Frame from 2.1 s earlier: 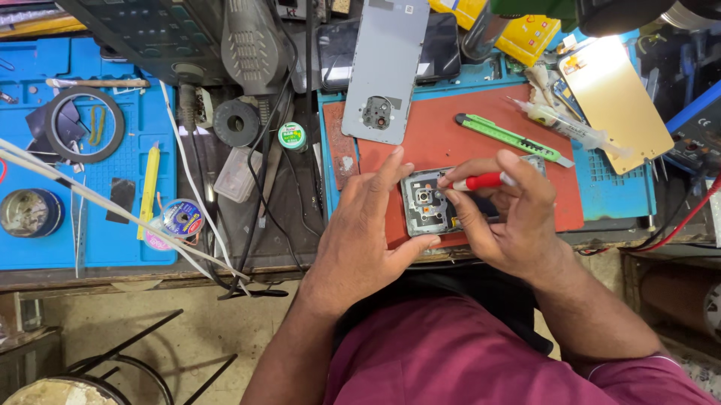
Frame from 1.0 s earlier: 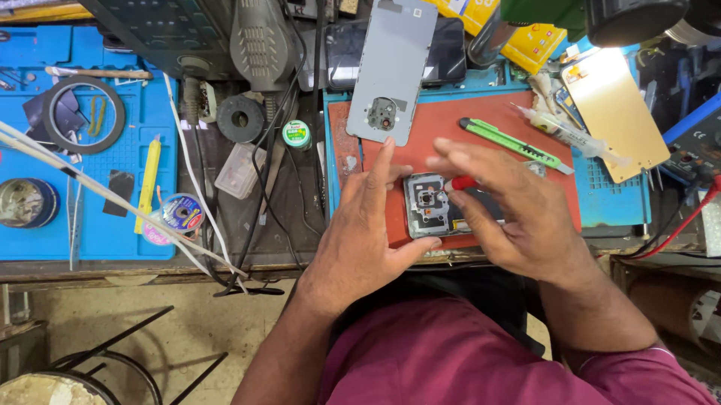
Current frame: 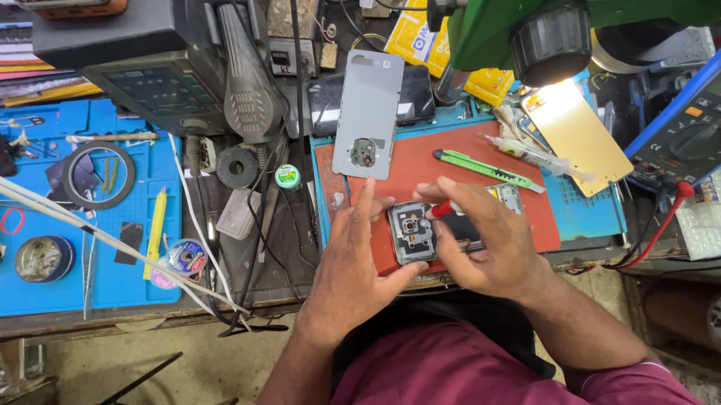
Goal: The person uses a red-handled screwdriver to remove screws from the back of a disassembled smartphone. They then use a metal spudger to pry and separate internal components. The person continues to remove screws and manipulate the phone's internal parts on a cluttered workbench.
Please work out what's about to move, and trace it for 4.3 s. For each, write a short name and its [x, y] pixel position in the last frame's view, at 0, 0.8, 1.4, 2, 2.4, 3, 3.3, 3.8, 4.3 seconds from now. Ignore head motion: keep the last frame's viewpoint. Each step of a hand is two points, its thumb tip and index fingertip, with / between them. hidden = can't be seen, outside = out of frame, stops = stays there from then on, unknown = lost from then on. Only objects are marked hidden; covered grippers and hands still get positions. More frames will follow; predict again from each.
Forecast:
red-handled screwdriver: [440, 209] [464, 205] [457, 203] [473, 198] [463, 151] [454, 212] [454, 215] hidden hidden
opened smartphone with exposed internals: [455, 224] [446, 225] [445, 224] [446, 224] [446, 224] [448, 222] [450, 222] [467, 211] [466, 212]
left hand: [421, 271]/[366, 176] [418, 270]/[360, 175] [418, 269]/[360, 175] [418, 268]/[359, 174] [418, 268]/[361, 173] [418, 269]/[363, 172] [416, 270]/[361, 178] [442, 225]/[421, 152] [403, 237]/[387, 168]
right hand: [433, 226]/[442, 184] [445, 220]/[490, 171] [440, 218]/[476, 174] [453, 212]/[500, 164] [440, 180]/[435, 162] [442, 224]/[448, 194] [433, 232]/[457, 199] [417, 229]/[410, 208] [412, 244]/[405, 203]

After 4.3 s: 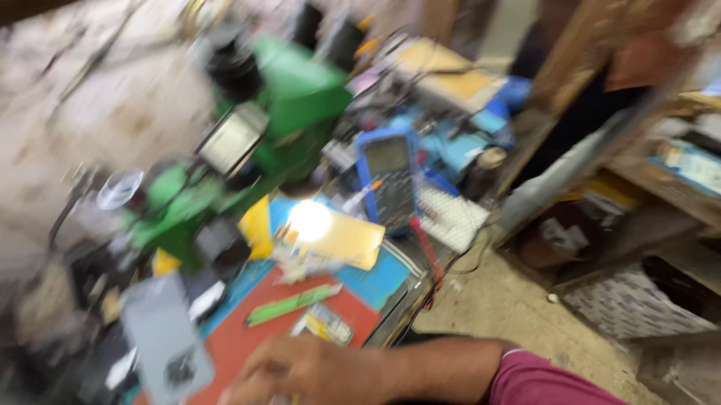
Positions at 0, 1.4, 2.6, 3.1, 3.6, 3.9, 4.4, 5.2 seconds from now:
red-handled screwdriver: hidden [283, 351] [268, 288] [250, 359] [210, 395] [219, 384] [231, 373] [246, 354]
opened smartphone with exposed internals: [313, 332] [291, 373] stops
left hand: [279, 400]/[220, 357] outside/[188, 397] outside/[185, 395] stops
right hand: outside/[240, 383] [293, 364]/[265, 324] [269, 329]/[243, 309] [257, 378]/[234, 337] [232, 402]/[179, 394] [226, 391]/[181, 369] [248, 386]/[203, 354] [255, 371]/[231, 333]

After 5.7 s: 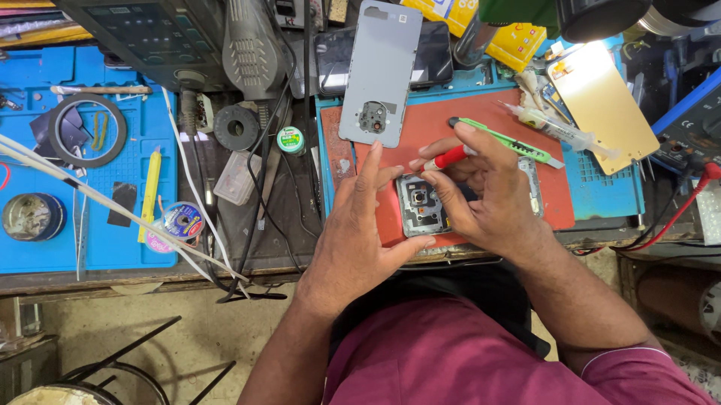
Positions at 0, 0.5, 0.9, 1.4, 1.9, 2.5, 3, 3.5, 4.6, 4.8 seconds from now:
red-handled screwdriver: [446, 159] [454, 160] [434, 163] [440, 160] [423, 162] [424, 163] [461, 161] [475, 152] [445, 158] [415, 157]
left hand: [430, 245]/[372, 140] [429, 246]/[373, 142] [430, 245]/[372, 142] [430, 246]/[371, 142] [429, 246]/[370, 140] [428, 246]/[371, 142] [430, 247]/[370, 141] [428, 251]/[406, 187] [429, 248]/[406, 182] [429, 250]/[405, 180]
right hand: [432, 177]/[459, 130] [434, 179]/[467, 131] [422, 179]/[444, 137] [425, 176]/[454, 130] [408, 176]/[418, 129] [419, 186]/[424, 136] [445, 173]/[476, 119] [452, 168]/[499, 111] [426, 173]/[451, 115] [405, 177]/[401, 121]

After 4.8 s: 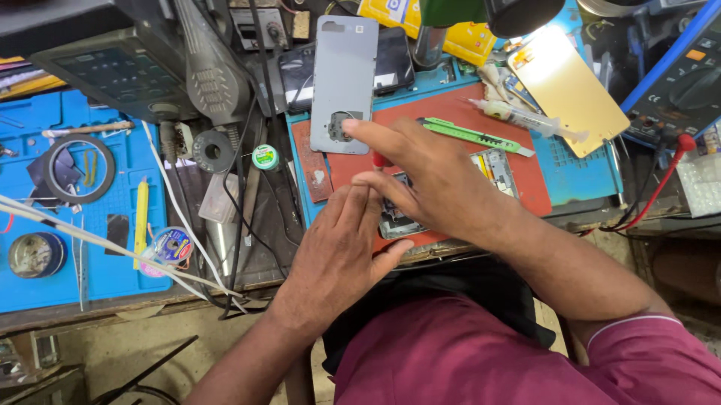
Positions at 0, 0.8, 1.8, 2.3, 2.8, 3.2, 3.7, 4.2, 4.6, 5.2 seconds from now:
red-handled screwdriver: [380, 160] [379, 151] [397, 140] [409, 147] [399, 147] [392, 140] [393, 135] [385, 137] [386, 130] [391, 135]
right hand: [374, 180]/[360, 127] [372, 171]/[354, 128] [388, 159]/[388, 96] [397, 167]/[411, 105] [388, 169]/[400, 106] [375, 167]/[388, 97] [374, 162]/[388, 92] [381, 162]/[372, 103] [376, 155]/[373, 88] [382, 158]/[386, 87]

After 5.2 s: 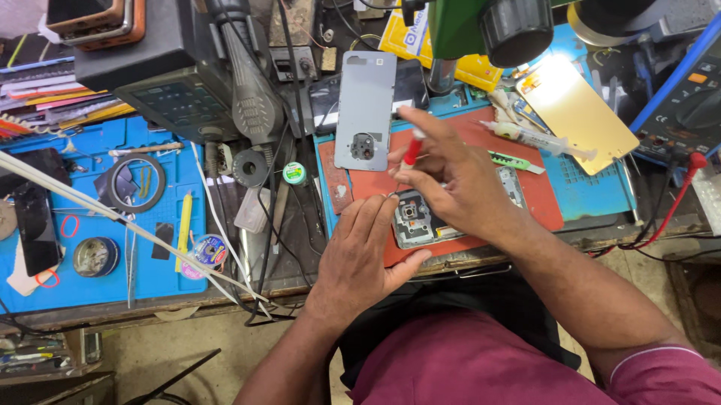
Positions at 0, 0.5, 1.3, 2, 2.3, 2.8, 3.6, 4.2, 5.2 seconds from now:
red-handled screwdriver: [411, 154] [477, 118] [452, 185] [409, 216] [391, 225] [405, 223] [415, 219] [422, 216] [490, 121]
left hand: [424, 260]/[391, 198] [422, 253]/[383, 196] [422, 255]/[385, 189] [416, 255]/[383, 189] [408, 261]/[393, 206] [409, 262]/[380, 204] [421, 256]/[370, 183] stops
right hand: [403, 176]/[407, 112] [454, 145]/[443, 121] [436, 208]/[464, 151] [415, 233]/[406, 212] [408, 258]/[372, 231] [402, 254]/[383, 232] [406, 229]/[400, 192] [423, 232]/[421, 187] [446, 154]/[449, 122]

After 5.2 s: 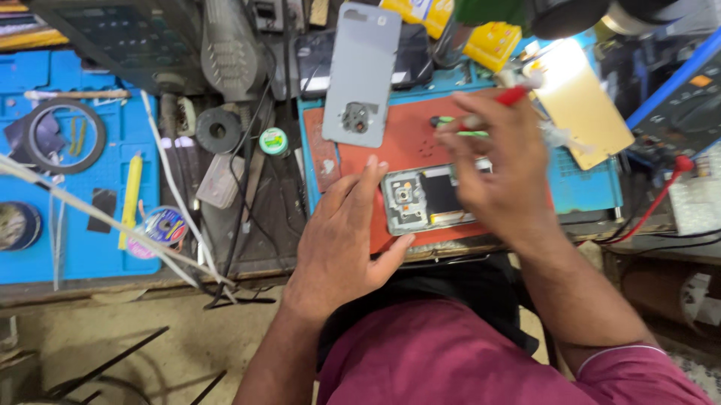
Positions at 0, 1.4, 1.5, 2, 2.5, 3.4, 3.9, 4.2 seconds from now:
red-handled screwdriver: [502, 101] [486, 253] [488, 237] [468, 210] [556, 179] [531, 199] [538, 176] [529, 172]
opened smartphone with exposed internals: [446, 196] [410, 242] [412, 235] [412, 223] [424, 219] [427, 214] stops
left hand: [408, 239]/[369, 157] [421, 271]/[423, 258] [421, 267]/[425, 249] [433, 305]/[437, 290] [432, 257]/[420, 176] [426, 255]/[413, 176] stops
right hand: [448, 134]/[459, 98] [469, 297]/[472, 211] [469, 281]/[471, 197] [466, 251]/[464, 194] [513, 185]/[526, 173] [496, 193]/[521, 183] [504, 179]/[528, 165] [499, 176]/[518, 167]

